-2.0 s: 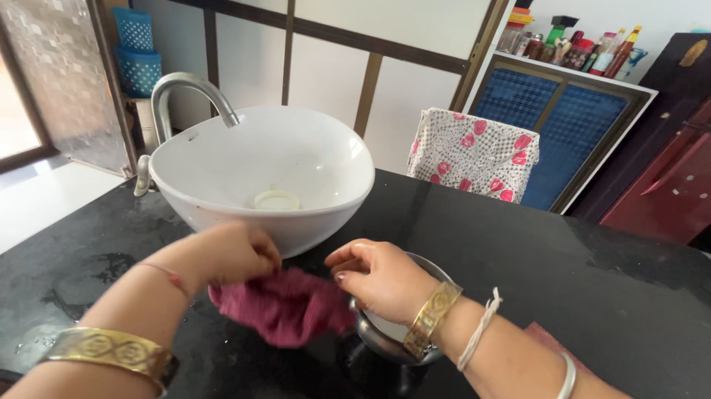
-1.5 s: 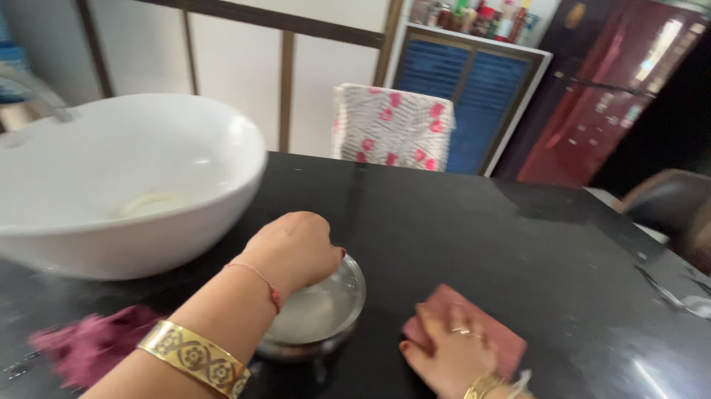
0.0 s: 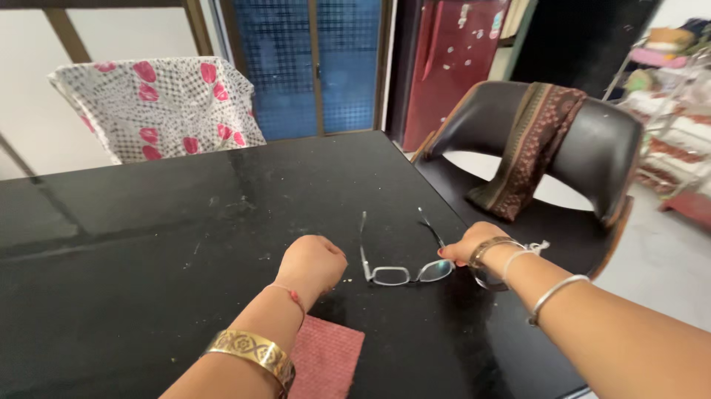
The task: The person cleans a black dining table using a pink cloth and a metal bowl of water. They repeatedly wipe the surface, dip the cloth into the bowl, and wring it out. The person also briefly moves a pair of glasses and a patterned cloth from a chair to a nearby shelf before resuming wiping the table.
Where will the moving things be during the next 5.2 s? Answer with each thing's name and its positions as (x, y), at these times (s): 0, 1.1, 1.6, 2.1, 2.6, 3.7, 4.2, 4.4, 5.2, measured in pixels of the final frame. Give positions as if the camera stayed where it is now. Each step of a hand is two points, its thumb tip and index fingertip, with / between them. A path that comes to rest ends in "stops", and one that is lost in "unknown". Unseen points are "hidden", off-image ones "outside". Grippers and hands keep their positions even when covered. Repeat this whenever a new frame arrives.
pair of glasses: (409, 272) outside outside (699, 178) (668, 148) outside outside outside outside
brown patterned scarf: (531, 144) (531, 144) (531, 144) (531, 144) (567, 166) outside outside outside outside
left hand: (336, 259)/(339, 264) outside outside (647, 216)/(625, 219) (627, 180)/(613, 184) outside outside outside outside
right hand: (444, 253)/(466, 264) outside outside (669, 141)/(661, 141) (650, 91)/(666, 93) outside outside outside unknown

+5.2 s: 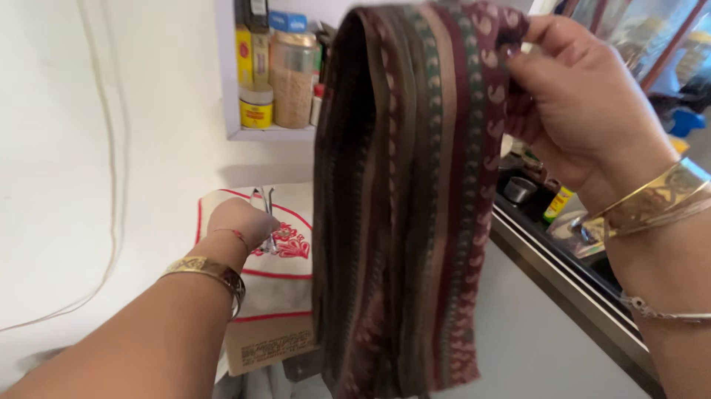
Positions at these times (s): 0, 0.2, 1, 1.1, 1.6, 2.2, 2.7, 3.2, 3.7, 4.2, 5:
pair of glasses: (267, 219) (291, 211) (378, 194) (385, 196) (360, 152) (360, 152) hidden hidden hidden hidden hidden
brown patterned scarf: (405, 199) (408, 170) (400, 233) (395, 232) (410, 219) (394, 161) (394, 161) (394, 161) (394, 161) hidden hidden
left hand: (277, 227)/(259, 233) (304, 222)/(284, 228) (367, 226)/(358, 195) (373, 229)/(362, 193) (335, 220)/(309, 179) (84, 313)/(90, 247) unknown
right hand: (502, 51)/(497, 43) (495, 29)/(488, 24) (398, 169)/(402, 143) (397, 171)/(408, 150) (382, 188)/(391, 180) (238, 309)/(229, 222) unknown

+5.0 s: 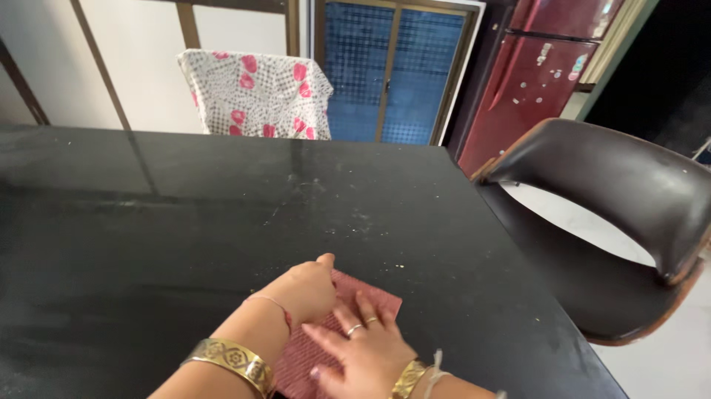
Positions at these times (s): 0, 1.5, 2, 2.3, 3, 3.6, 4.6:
pink wiping cloth: (339, 327) (416, 161) (406, 163) (465, 190) (597, 352) (364, 290) (332, 198)
left hand: (327, 296)/(325, 268) (377, 217)/(355, 198) (372, 213)/(350, 195) (386, 212)/(365, 199) (299, 267)/(317, 250) (267, 250)/(263, 180) outside
right hand: (324, 374)/(315, 329) (395, 151)/(399, 149) (389, 179)/(388, 156) (448, 204)/(458, 188) (542, 368)/(555, 323) (349, 302)/(331, 293) (313, 203)/(321, 194)

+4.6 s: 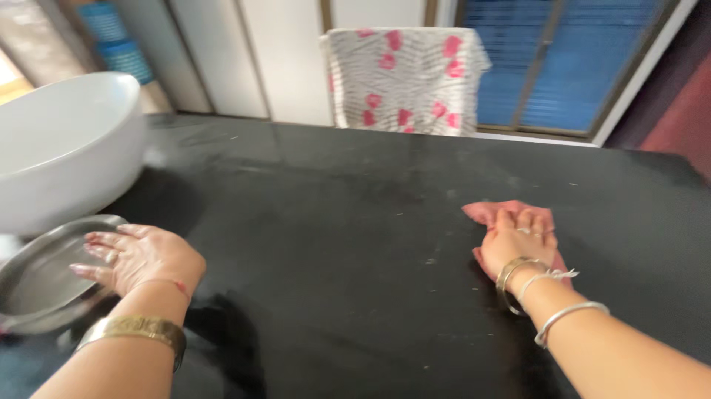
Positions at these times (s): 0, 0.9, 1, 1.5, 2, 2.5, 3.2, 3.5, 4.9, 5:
pink wiping cloth: (517, 227) (330, 218) (326, 182) (307, 243) (312, 259) (295, 205) (298, 232) (296, 216) (529, 389) outside
metal bowl: (58, 275) (261, 246) (293, 249) (322, 263) stops
left hand: (177, 258)/(116, 225) (280, 294)/(287, 279) (304, 303)/(310, 290) (266, 229)/(248, 202) (273, 217)/(272, 203) (268, 169)/(305, 172) (242, 158)/(286, 193) (227, 164)/(264, 191) (570, 301)/(552, 309) (636, 322)/(605, 335)
right hand: (489, 230)/(498, 217) (359, 195)/(341, 175) (351, 159)/(338, 145) (307, 285)/(285, 275) (299, 253)/(305, 252) (266, 149)/(268, 160) (278, 206)/(270, 209) (279, 186)/(279, 202) (666, 387)/(580, 350) outside/(647, 394)

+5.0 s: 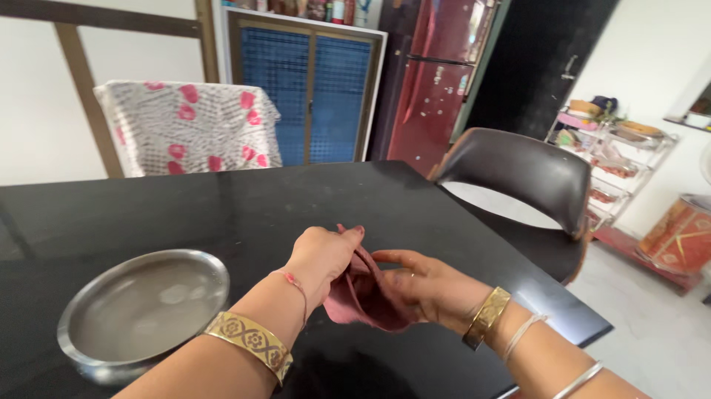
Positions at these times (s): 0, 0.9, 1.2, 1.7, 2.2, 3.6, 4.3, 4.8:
pink wiping cloth: (364, 295) (520, 331) (438, 384) (490, 301) (522, 303) (431, 248) (398, 211) (364, 175)
left hand: (359, 227)/(354, 246) (474, 297)/(450, 287) (414, 284)/(391, 266) (378, 275)/(355, 265) (381, 275)/(364, 264) (330, 245)/(320, 235) (334, 217)/(323, 207) (333, 207)/(317, 197)
right hand: (390, 272)/(373, 259) (524, 296)/(531, 271) (441, 357)/(421, 317) (487, 290)/(481, 274) (514, 289)/(516, 270) (428, 250)/(434, 237) (382, 214)/(404, 198) (348, 172)/(355, 164)

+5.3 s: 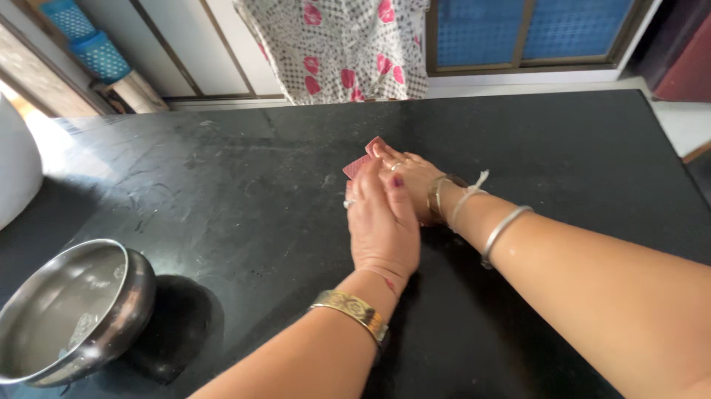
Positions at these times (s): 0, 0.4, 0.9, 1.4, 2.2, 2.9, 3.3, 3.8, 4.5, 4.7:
pink wiping cloth: (367, 161) (559, 158) (361, 259) (589, 332) outside outside (655, 271) (605, 127) (358, 138) (306, 183)
left hand: (397, 175)/(379, 154) (308, 195)/(304, 187) (307, 289)/(310, 268) (253, 344)/(264, 314) outside outside/(415, 355) (459, 306)/(407, 266) (426, 239)/(388, 226) (266, 250)/(280, 230) (227, 272)/(240, 248)
right hand: (377, 202)/(358, 161) (535, 160)/(547, 134) (379, 308)/(347, 252) (561, 358)/(557, 305) outside outside (628, 262)/(688, 249) (580, 130)/(613, 121) (339, 137)/(340, 114) (299, 188)/(282, 169)

